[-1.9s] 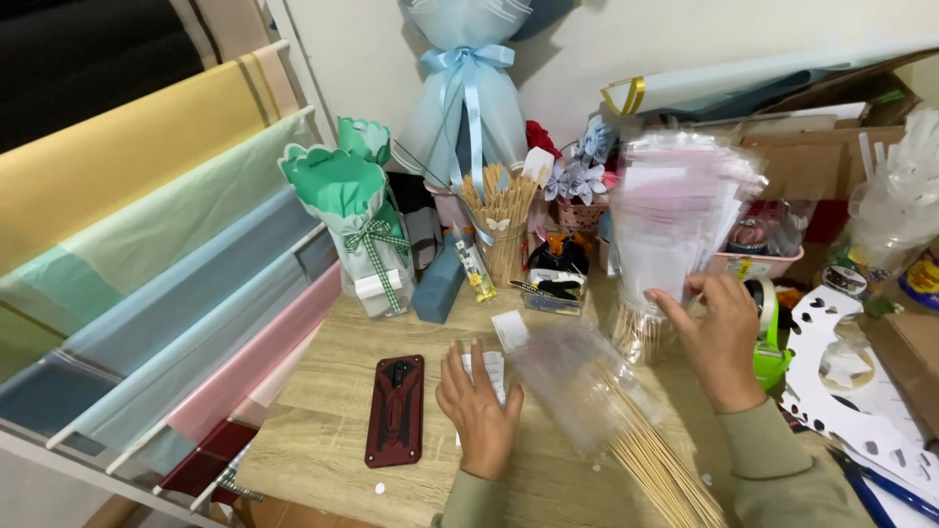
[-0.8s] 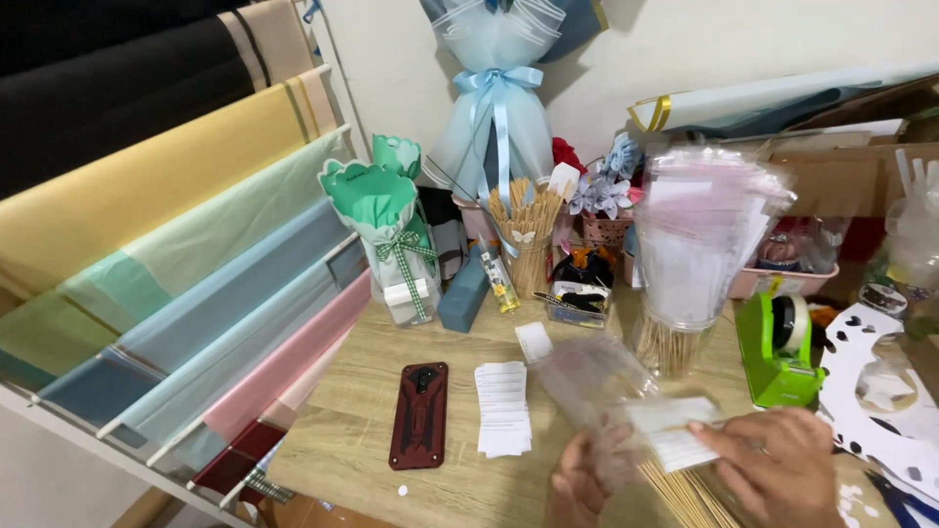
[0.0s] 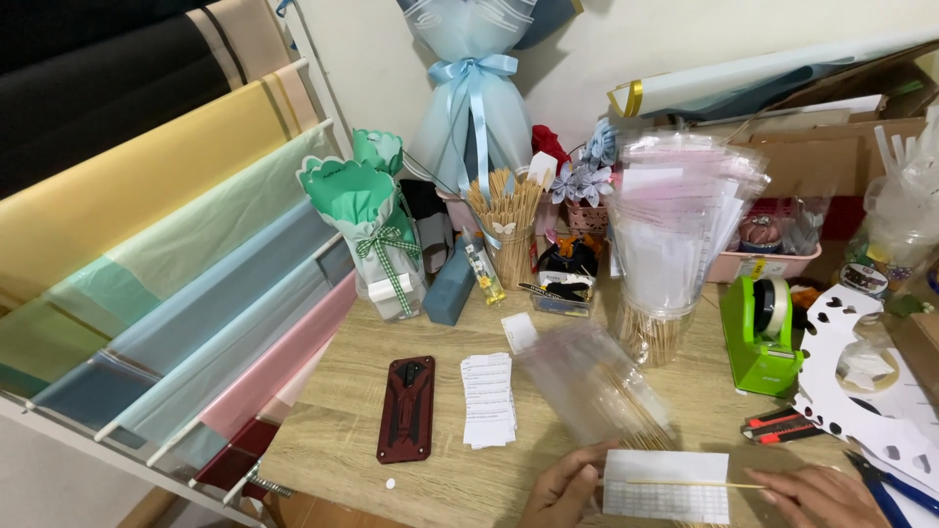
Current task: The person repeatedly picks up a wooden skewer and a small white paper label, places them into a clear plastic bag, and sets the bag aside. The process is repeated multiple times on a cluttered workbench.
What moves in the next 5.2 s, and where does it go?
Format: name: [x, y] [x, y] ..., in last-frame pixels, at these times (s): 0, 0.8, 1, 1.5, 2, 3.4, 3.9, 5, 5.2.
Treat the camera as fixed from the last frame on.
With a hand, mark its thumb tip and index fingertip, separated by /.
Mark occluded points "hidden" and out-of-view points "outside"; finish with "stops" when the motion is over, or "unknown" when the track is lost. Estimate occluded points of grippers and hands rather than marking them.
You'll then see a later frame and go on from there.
white paper label: [666, 485] [666, 487] [661, 490] [642, 500] [646, 498] [492, 427] [481, 397] stops
clear plastic bag with skewer: [666, 484] [666, 489] [664, 493] [661, 500] [663, 500] hidden [701, 387] [619, 363] [609, 368]
left hand: [593, 468]/[616, 446] [565, 471]/[565, 477] [579, 492]/[583, 472] [590, 505]/[583, 491] [591, 504]/[583, 495] [442, 403]/[445, 397] [473, 347]/[484, 352] [475, 351]/[476, 336] [595, 413]/[578, 367]
right hand: [764, 495]/[748, 469] [776, 503]/[750, 477] [774, 502]/[747, 478] [759, 504]/[736, 486] [756, 498]/[738, 484] unknown

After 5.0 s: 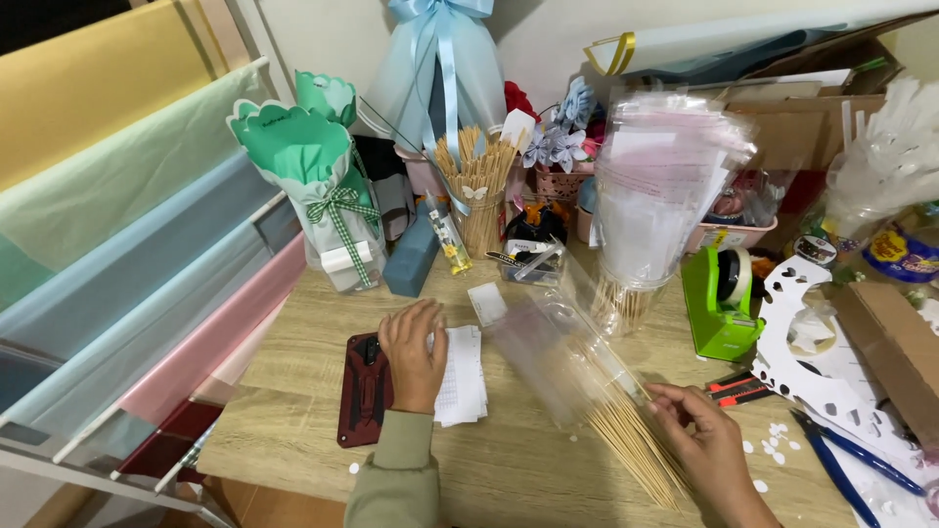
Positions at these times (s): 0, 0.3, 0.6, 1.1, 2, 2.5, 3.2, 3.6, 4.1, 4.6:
clear plastic bag with skewer: [590, 334] [581, 340] [580, 352] [582, 341] [563, 346] stops
white paper label: hidden hidden hidden hidden [641, 229] [743, 205] [588, 432] [598, 430] [604, 432] [608, 444]
clear plastic bag with skewer: hidden hidden hidden hidden [640, 232] [734, 214] [591, 431] [600, 428] [607, 433] [611, 446]
left hand: [442, 325]/[443, 310] [570, 388]/[557, 343] [561, 373]/[544, 323] [475, 333]/[453, 295] [455, 325]/[450, 307] [453, 329]/[450, 313] [540, 427]/[543, 407] [524, 426]/[539, 409] [516, 426]/[504, 432] [520, 437]/[507, 444]
right hand: [653, 410]/[647, 387] [642, 415]/[634, 391] [644, 423]/[636, 402] [648, 418]/[643, 397] [632, 258]/[655, 262] [716, 235]/[716, 245] [636, 468]/[646, 406] [701, 448]/[686, 425] [718, 451]/[695, 434] [725, 454]/[700, 439]

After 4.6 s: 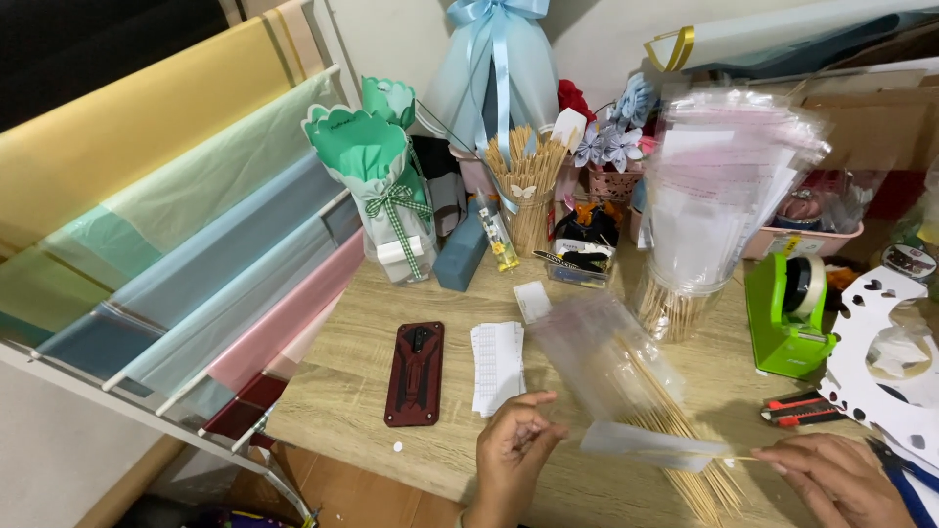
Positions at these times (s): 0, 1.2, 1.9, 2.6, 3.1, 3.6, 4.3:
white paper label: [653, 446] [653, 471] [649, 454] [617, 441] [485, 380] [497, 369] [498, 361]
clear plastic bag with skewer: [656, 449] [656, 471] [654, 456] [672, 445] [753, 408] [734, 370] [669, 337]
left hand: [560, 429]/[547, 434] [587, 467]/[578, 463] [578, 456]/[578, 444] [545, 443]/[539, 442] [458, 336]/[468, 330] [487, 325]/[477, 311] [524, 359]/[480, 311]
right hand: [786, 472]/[757, 453] [765, 474]/[750, 456] [773, 458]/[757, 447] [797, 456]/[781, 439] [861, 451]/[851, 438] [809, 453]/[808, 437] [747, 436]/[745, 419]

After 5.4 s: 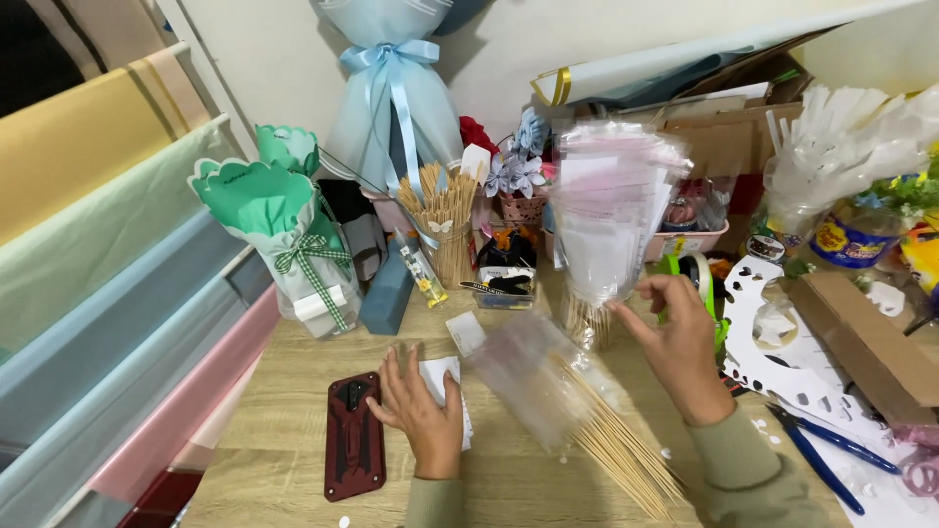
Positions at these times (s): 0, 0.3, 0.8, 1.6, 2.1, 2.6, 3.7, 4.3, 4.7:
white paper label: hidden [598, 262] [696, 256] [580, 440] [597, 446] [601, 466] [458, 439] [434, 406] [438, 404]
clear plastic bag with skewer: hidden [598, 265] [699, 256] [582, 436] [600, 447] [606, 467] [677, 403] [660, 342] [613, 347]
left hand: [446, 375]/[415, 347] [448, 375]/[421, 345] [453, 381]/[438, 360] [545, 446]/[561, 427] [509, 438]/[506, 426] [514, 461]/[497, 483] [409, 452]/[410, 444] [418, 361]/[420, 354] [460, 401]/[409, 355]
right hand: [612, 311]/[636, 291] [595, 284]/[617, 278] [678, 276]/[690, 271] [683, 435]/[671, 405] [710, 451]/[693, 435] [708, 455]/[691, 443] [753, 431]/[737, 421] [734, 436]/[729, 425] [679, 426]/[674, 412]

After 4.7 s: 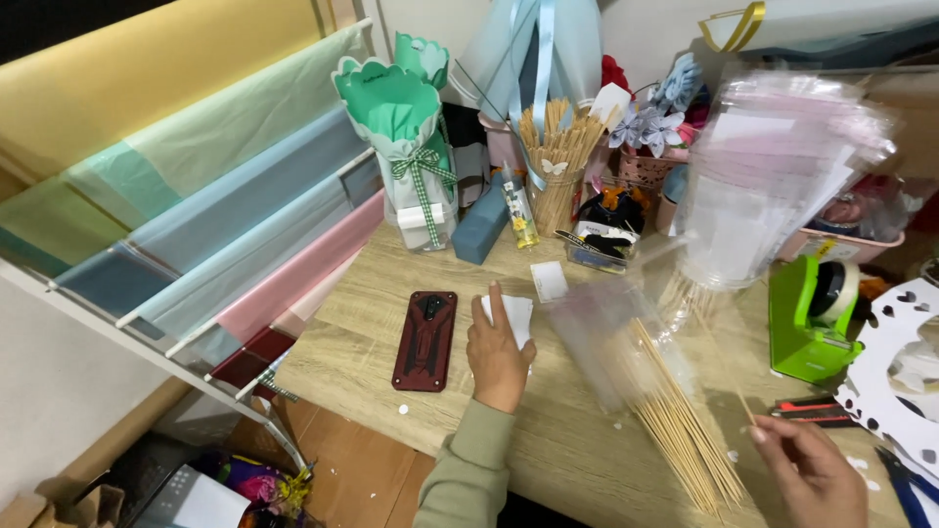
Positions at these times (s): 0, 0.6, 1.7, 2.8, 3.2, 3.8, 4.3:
clear plastic bag with skewer: [707, 334] [640, 340] [630, 334] stops
white paper label: hidden hidden [807, 215] [682, 442] [667, 431] [663, 447] [661, 456]
clear plastic bag with skewer: hidden hidden [810, 217] [685, 441] [670, 433] [667, 450] [668, 458]
left hand: [528, 343]/[493, 286] [536, 325]/[486, 283] [511, 318]/[505, 293] [592, 424]/[600, 408] [576, 394]/[568, 381] [590, 438]/[596, 429] [597, 449]/[597, 438]
right hand: [757, 433]/[756, 418] [703, 418]/[706, 395] [797, 223]/[809, 222] [785, 482]/[771, 444] [783, 479]/[761, 453] [778, 479]/[753, 457] [776, 486]/[748, 467]

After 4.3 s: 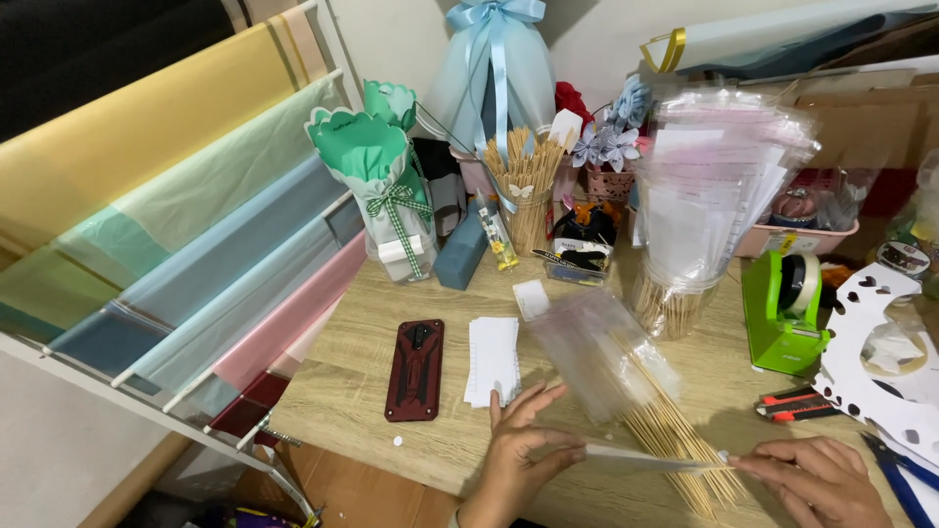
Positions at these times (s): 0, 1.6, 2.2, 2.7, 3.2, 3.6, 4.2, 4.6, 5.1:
white paper label: [650, 459] [635, 436] [495, 358] [506, 347] [504, 339] [503, 341] [503, 360] [505, 360] [496, 355]
clear plastic bag with skewer: [657, 461] [706, 434] [739, 382] [761, 346] [654, 323] [633, 342] [618, 343] stops
left hand: [584, 458]/[583, 447] [571, 439]/[562, 452] [469, 323]/[469, 315] [504, 314]/[486, 303] [535, 354]/[495, 307] [542, 361]/[488, 316] [530, 350]/[512, 318] [531, 345]/[491, 294] [516, 399]/[479, 337]
right hand: [768, 478]/[738, 462] [799, 431]/[779, 416] unknown

